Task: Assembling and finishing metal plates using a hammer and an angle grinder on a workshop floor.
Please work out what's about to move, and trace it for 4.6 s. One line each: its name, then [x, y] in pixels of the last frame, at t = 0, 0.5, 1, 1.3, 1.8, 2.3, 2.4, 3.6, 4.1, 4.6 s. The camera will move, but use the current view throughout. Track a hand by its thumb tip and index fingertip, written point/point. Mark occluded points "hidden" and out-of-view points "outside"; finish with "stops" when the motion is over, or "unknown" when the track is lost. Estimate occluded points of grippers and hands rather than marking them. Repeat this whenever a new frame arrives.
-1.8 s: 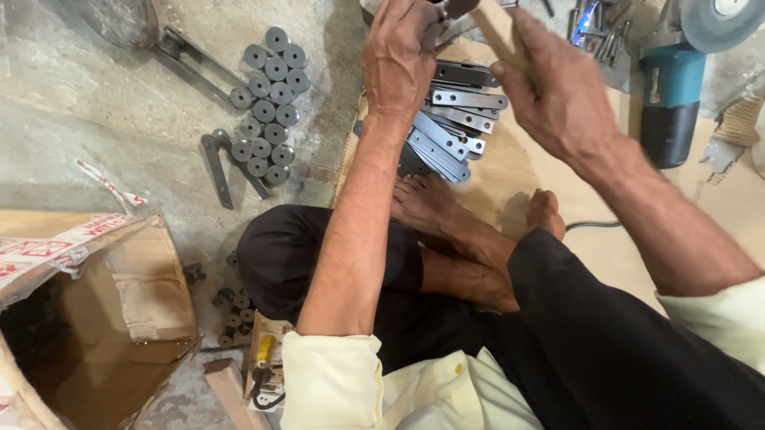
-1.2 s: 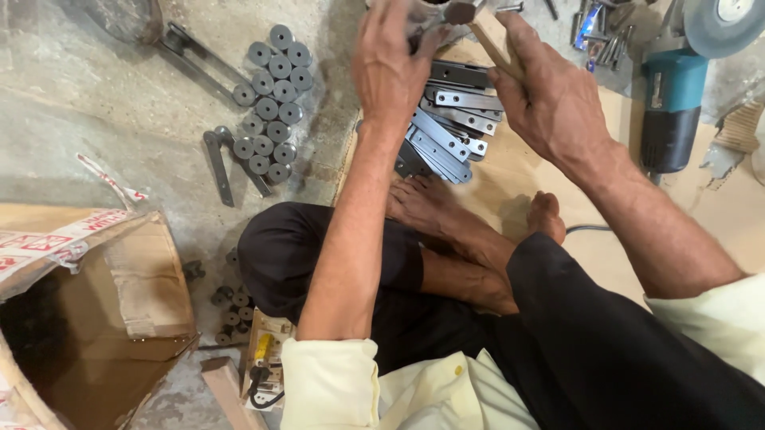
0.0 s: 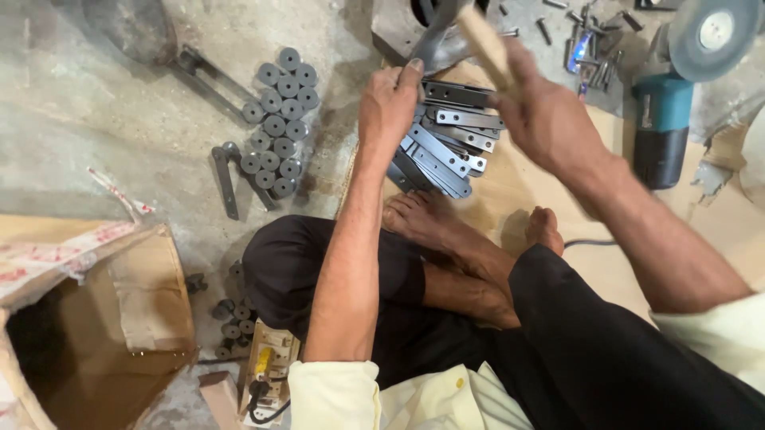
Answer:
wooden-handled hammer: [504, 74] [514, 75] [567, 83] [543, 91] [586, 102] [580, 233] stops
metal plate with pin: [430, 42] [432, 50] [429, 51] [428, 54] [424, 76] [400, 127] [395, 136] [119, 278] [134, 335] [145, 323]
left hand: [416, 60]/[418, 96] [418, 64]/[418, 96] [418, 63]/[418, 96] [419, 65]/[418, 99] [421, 92]/[434, 98] [386, 130]/[408, 160] [382, 134]/[403, 167] [134, 290]/[155, 271] [117, 337]/[154, 358] [139, 315]/[175, 329]
right hand: [509, 88]/[530, 29] [514, 95]/[526, 105] [530, 87]/[545, 87] [519, 87]/[533, 81] [566, 106]/[568, 104] [578, 188]/[591, 185] [573, 165]/[588, 159] [343, 115]/[341, 113] [377, 140]/[377, 117] [482, 109]/[476, 113]

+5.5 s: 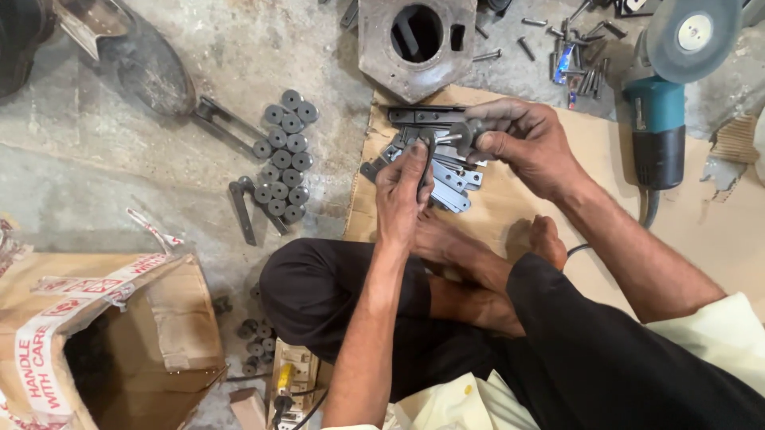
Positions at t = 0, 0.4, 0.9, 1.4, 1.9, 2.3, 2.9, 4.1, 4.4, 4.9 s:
wooden-handled hammer: [558, 223] [558, 223] [558, 223] [558, 223] [565, 202] [562, 195] [570, 114] [558, 133] stops
metal plate with pin: [426, 167] [440, 160] [450, 142] [465, 107] [444, 56] [441, 67] [439, 68] [382, 235] [387, 163] [421, 98]
round metal spacer disc: [469, 134] [459, 132] [470, 110] [490, 87] [455, 32] [449, 53] [448, 54] [373, 204] [392, 138] [425, 70]
left hand: [415, 148]/[429, 177] [428, 143]/[447, 174] [439, 135]/[468, 145] [469, 117]/[473, 70] [441, 46]/outside [432, 63]/[447, 24] [434, 66]/[447, 30] [380, 219]/[386, 201] [392, 155]/[407, 155] [420, 95]/[435, 114]
right hand: [484, 139]/[471, 117] [469, 140]/[464, 117] [475, 123]/[473, 96] [486, 109]/[504, 72] [542, 183]/[564, 154] [549, 182]/[556, 166] [558, 130]/[558, 110] [463, 165]/[464, 157] [440, 202]/[453, 181] [461, 205]/[468, 194]

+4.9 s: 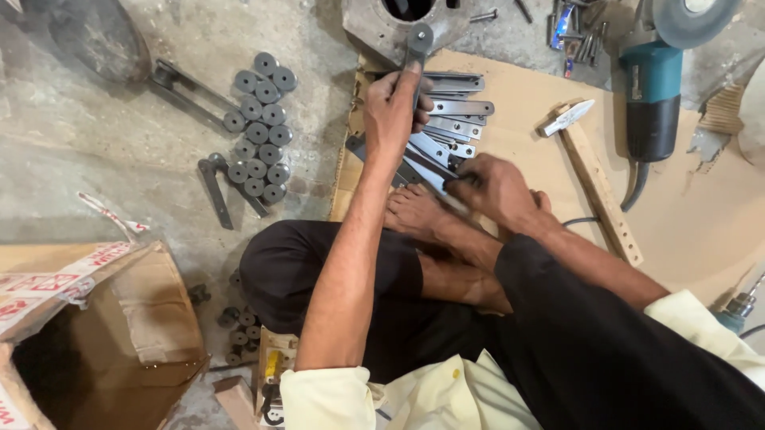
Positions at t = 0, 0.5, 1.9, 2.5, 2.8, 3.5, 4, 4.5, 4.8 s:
flat metal plate with holes: [436, 167] [464, 102] [462, 85] [445, 72] [440, 70] [430, 75] [421, 68] [415, 69] [413, 70]
left hand: [414, 66]/[429, 88] [413, 70]/[431, 82] [417, 67]/[429, 83] [413, 69]/[430, 87] [414, 70]/[428, 90] [409, 78]/[406, 75] [425, 83]/[430, 99] [421, 81]/[421, 114] [422, 84]/[422, 118]
right hand: [456, 188]/[464, 176] [482, 81]/[482, 68] [464, 73]/[450, 80] [443, 64]/[442, 64] [436, 56]/[436, 64] [428, 52]/[436, 71] [424, 52]/[438, 76] [521, 119]/[538, 103] [567, 169]/[595, 159]

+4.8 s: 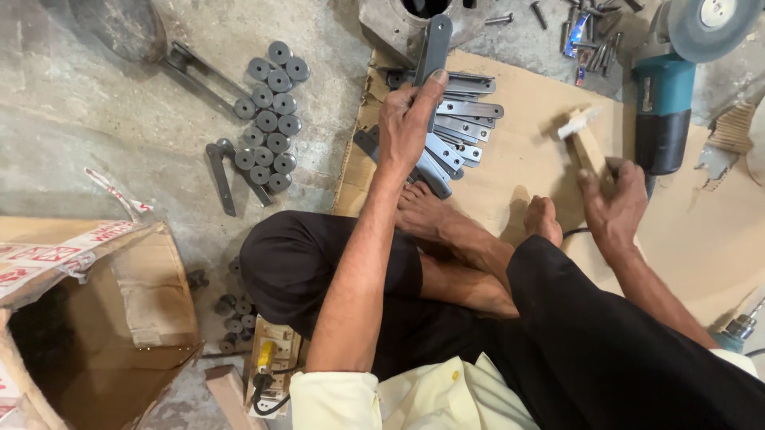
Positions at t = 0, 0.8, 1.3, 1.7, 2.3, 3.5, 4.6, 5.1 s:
wooden-handled hammer: [599, 174] [542, 58] [550, 89] [519, 78] [493, 70] [476, 80] [506, 47] [493, 40]
metal plate with pin: [421, 67] [417, 65] [429, 67] [437, 58] [424, 62] [405, 63] [399, 68] [400, 68]
flat metal plate with holes: [433, 64] [427, 63] [421, 62] [429, 64] [407, 43] [423, 65] stops
left hand: [441, 78]/[437, 113] [436, 78]/[429, 114] [431, 79]/[434, 101] [436, 84]/[432, 115] [422, 72]/[426, 63] [421, 82]/[404, 115] [420, 82]/[416, 106] [421, 83]/[416, 113]
right hand: [578, 175]/[606, 166] [524, 73]/[541, 47] [507, 76]/[523, 55] [481, 61]/[490, 30] [448, 30]/[445, 23] [451, 44]/[449, 38] [493, 55]/[504, 11] [493, 52]/[497, 10]

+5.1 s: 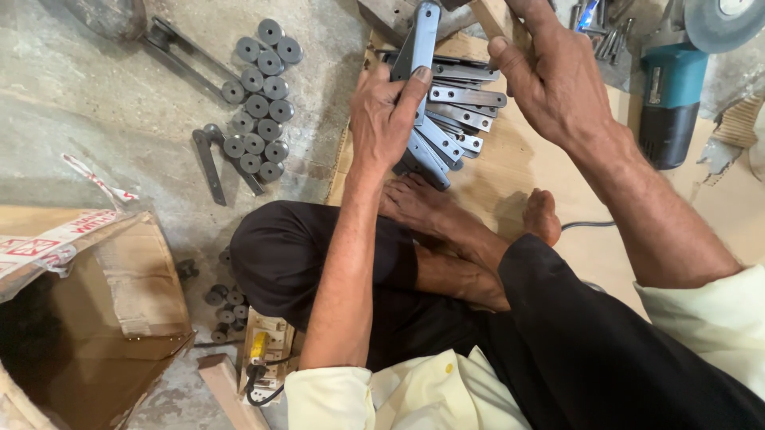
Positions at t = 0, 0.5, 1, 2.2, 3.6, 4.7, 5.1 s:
wooden-handled hammer: [508, 38] [488, 67] [472, 71] [570, 66] [490, 91] [510, 101] [504, 104]
left hand: [425, 75]/[418, 105] [429, 77]/[418, 104] [418, 73]/[419, 104] [412, 68]/[403, 92] [417, 67]/[413, 81] [421, 63]/[408, 102] [425, 71]/[415, 88]
right hand: [502, 45]/outside [447, 25]/[445, 21] [440, 40]/[438, 33] [516, 64]/[525, 46] [469, 33]/[455, 26] [480, 29]/[472, 22] [474, 31]/[461, 15]

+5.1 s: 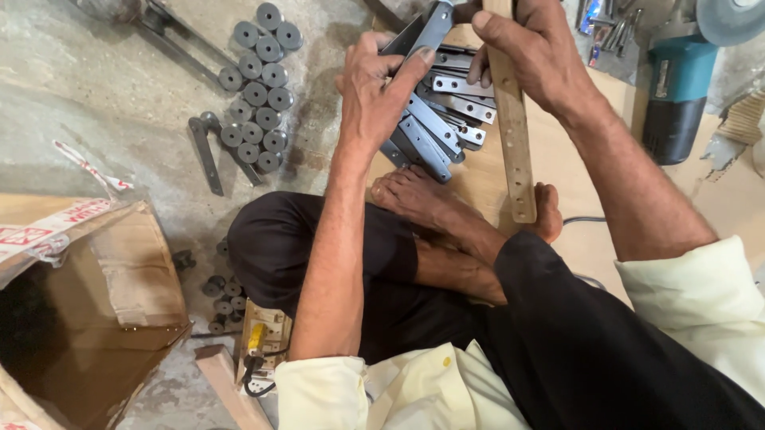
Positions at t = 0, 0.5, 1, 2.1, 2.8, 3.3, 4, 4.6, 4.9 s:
wooden-handled hammer: [508, 96] [561, 71] [523, 73] [529, 61] [570, 187] [561, 204] stops
metal plate with pin: [404, 41] [401, 44] [405, 42] [402, 48] [401, 51] [408, 61] [396, 38] [414, 25] [410, 29]
flat metal plate with holes: [424, 48] [424, 49] [426, 46] [418, 47] [410, 37] [396, 42] [406, 27] [425, 27] [420, 32]
teal angle grinder: [684, 66] [684, 66] [684, 66] [684, 66] [684, 66] [692, 82] [656, 122] [613, 113] [616, 67]
left hand: [428, 59]/[417, 78] [428, 61]/[417, 77] [430, 59]/[413, 78] [414, 54]/[401, 71] [404, 40]/[408, 79] [384, 24]/[408, 59] [412, 45]/[409, 65] [392, 49]/[398, 59] [391, 49]/[397, 61]
right hand: [480, 18]/[467, 1] [519, 37]/[517, 25] [501, 28]/[519, 47] [494, 20]/[513, 10] [557, 139]/[578, 118] [646, 121]/[676, 103] [676, 116]/[625, 104] [643, 118]/[589, 110] [583, 98]/[643, 64]

